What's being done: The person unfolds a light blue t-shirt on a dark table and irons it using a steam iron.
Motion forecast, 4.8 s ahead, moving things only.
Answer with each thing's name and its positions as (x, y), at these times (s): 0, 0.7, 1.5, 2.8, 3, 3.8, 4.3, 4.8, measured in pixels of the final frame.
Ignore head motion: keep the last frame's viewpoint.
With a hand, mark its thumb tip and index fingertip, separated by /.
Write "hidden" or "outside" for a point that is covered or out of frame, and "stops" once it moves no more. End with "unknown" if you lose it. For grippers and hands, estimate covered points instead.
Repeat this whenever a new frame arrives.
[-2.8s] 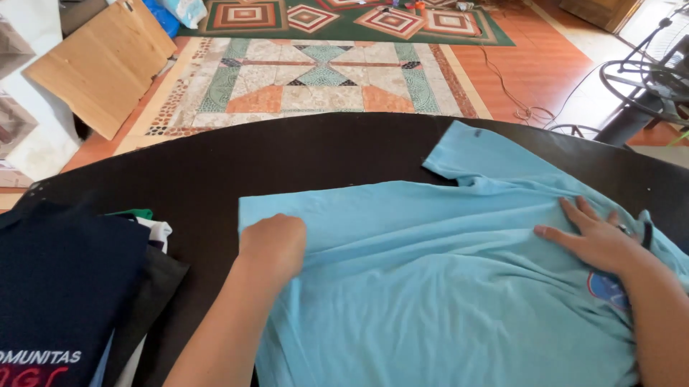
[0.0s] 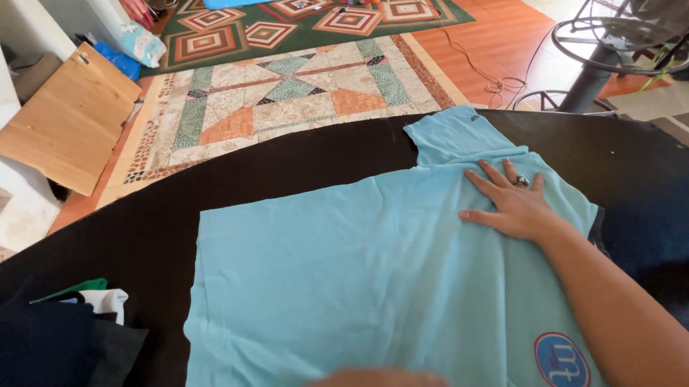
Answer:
light blue t-shirt: (382, 296) (396, 283) (383, 291) (394, 311) (395, 310) (396, 309) (398, 303) (393, 301)
left hand: outside/(428, 345) (259, 257)/(227, 234) (260, 260)/(231, 230) (264, 295)/(224, 263) (269, 293)/(229, 257) (223, 377)/(223, 263) (250, 367)/(236, 259) (268, 272)/(228, 237)
right hand: (460, 216)/(466, 172) (472, 204)/(495, 145) (472, 200)/(494, 166) (545, 216)/(512, 193) (555, 209)/(525, 198) (533, 206)/(507, 204) (537, 209)/(506, 206) (489, 228)/(490, 189)

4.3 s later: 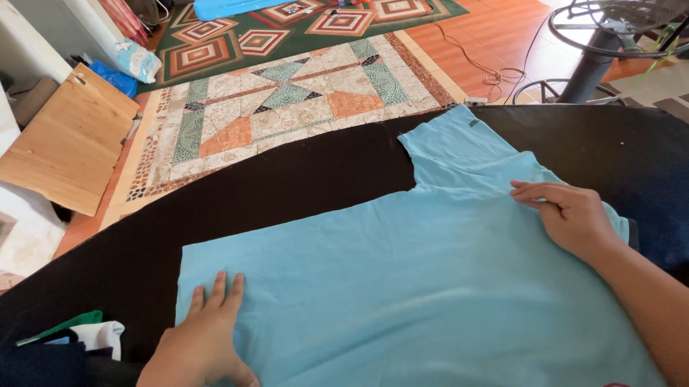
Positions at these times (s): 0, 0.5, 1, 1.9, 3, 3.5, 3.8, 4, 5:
light blue t-shirt: (409, 312) (404, 309) (410, 305) (416, 323) (413, 325) (394, 338) (401, 335) (404, 333) (398, 312)
left hand: outside/(238, 276) (272, 286)/(229, 253) (271, 286)/(231, 250) outside (216, 295)/(202, 274) (191, 302)/(214, 286) (201, 306)/(208, 274) (199, 308)/(209, 274) (206, 307)/(212, 273)
right hand: (549, 202)/(516, 201) (500, 225)/(497, 184) (497, 221)/(506, 178) (494, 223)/(501, 180) (633, 185)/(629, 154) unknown

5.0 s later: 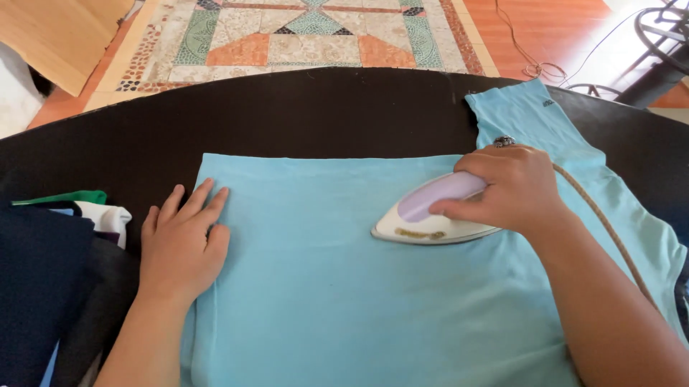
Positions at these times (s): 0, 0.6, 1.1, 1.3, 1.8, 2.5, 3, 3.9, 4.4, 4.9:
light blue t-shirt: (420, 285) (423, 287) (420, 284) (414, 286) (411, 287) (393, 279) (391, 278) (432, 306) (412, 304) (414, 310)
white and lilac steam iron: (447, 210) (434, 201) (392, 190) (370, 214) (355, 196) (290, 200) (282, 177) (450, 226) (464, 214) (429, 234)
left hand: (215, 232)/(224, 196) (213, 232)/(225, 195) (205, 232)/(224, 192) (206, 231)/(223, 191) (191, 226)/(204, 183) (190, 226)/(187, 182) (186, 226)/(185, 181) (199, 226)/(197, 178) (186, 220)/(194, 190) (188, 347)/(184, 232)
right hand: (436, 197)/(466, 176) (426, 197)/(441, 164) (367, 185)/(391, 154) (357, 209)/(378, 171) (322, 192)/(371, 167) (257, 204)/(286, 164) (240, 163)/(285, 146) (430, 213)/(460, 195) (452, 199)/(483, 175) (415, 233)/(440, 206)

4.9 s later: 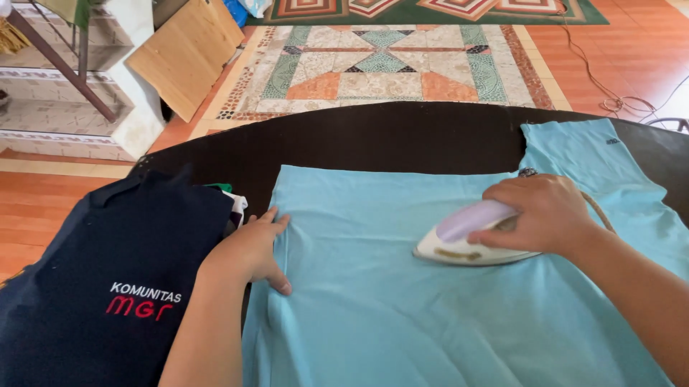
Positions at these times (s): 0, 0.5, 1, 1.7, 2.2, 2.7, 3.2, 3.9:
light blue t-shirt: (468, 296) (472, 300) (461, 297) (363, 262) (343, 248) (434, 273) (456, 300) (453, 268)
white and lilac steam iron: (484, 234) (468, 231) (366, 227) hidden hidden (596, 212) (683, 220) (600, 160)
left hand: (284, 299)/(285, 216) (283, 270)/(290, 219) (298, 271)/(284, 221) (302, 271)/(291, 221) (303, 280)/(295, 224) (243, 281)/(237, 218) (279, 266)/(263, 223) (299, 233)/(279, 201)
right hand: (472, 232)/(496, 211) (440, 221)/(480, 206) (337, 222)/(365, 202) unknown

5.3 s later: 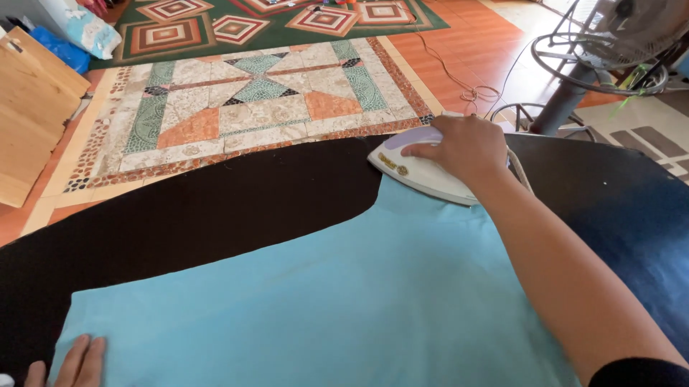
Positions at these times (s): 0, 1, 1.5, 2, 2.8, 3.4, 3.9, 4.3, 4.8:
light blue t-shirt: (334, 328) (350, 327) (386, 376) (436, 370) (397, 341) (398, 339) (400, 342) (400, 345) (396, 349)
white and lilac steam iron: (436, 167) hidden hidden outside (520, 232) (516, 218) (521, 220) (515, 219) (554, 234)
left hand: outside/(100, 340) (140, 348)/(108, 320) outside/(618, 383) (501, 270)/(494, 251) (399, 200)/(410, 179) (411, 202)/(411, 180) (409, 209)/(411, 180) (409, 209)/(411, 180) (405, 201)/(407, 177)

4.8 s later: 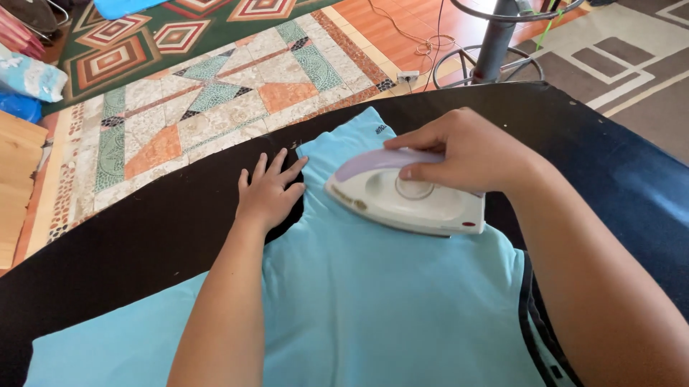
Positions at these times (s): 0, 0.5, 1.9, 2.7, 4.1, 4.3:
light blue t-shirt: (318, 328) (312, 325) (312, 361) (300, 384) outside (280, 382)
white and lilac steam iron: (407, 193) (443, 246) (368, 252) (265, 310) outside outside
left hand: (301, 187)/(306, 161) (299, 182)/(306, 160) outside/(34, 382) outside/(44, 383) outside/(43, 376) outside/(40, 377)
right hand: (406, 171)/(387, 142) (457, 233)/(418, 228) (366, 238)/(357, 206) (263, 295)/(255, 260) outside outside/(99, 364)

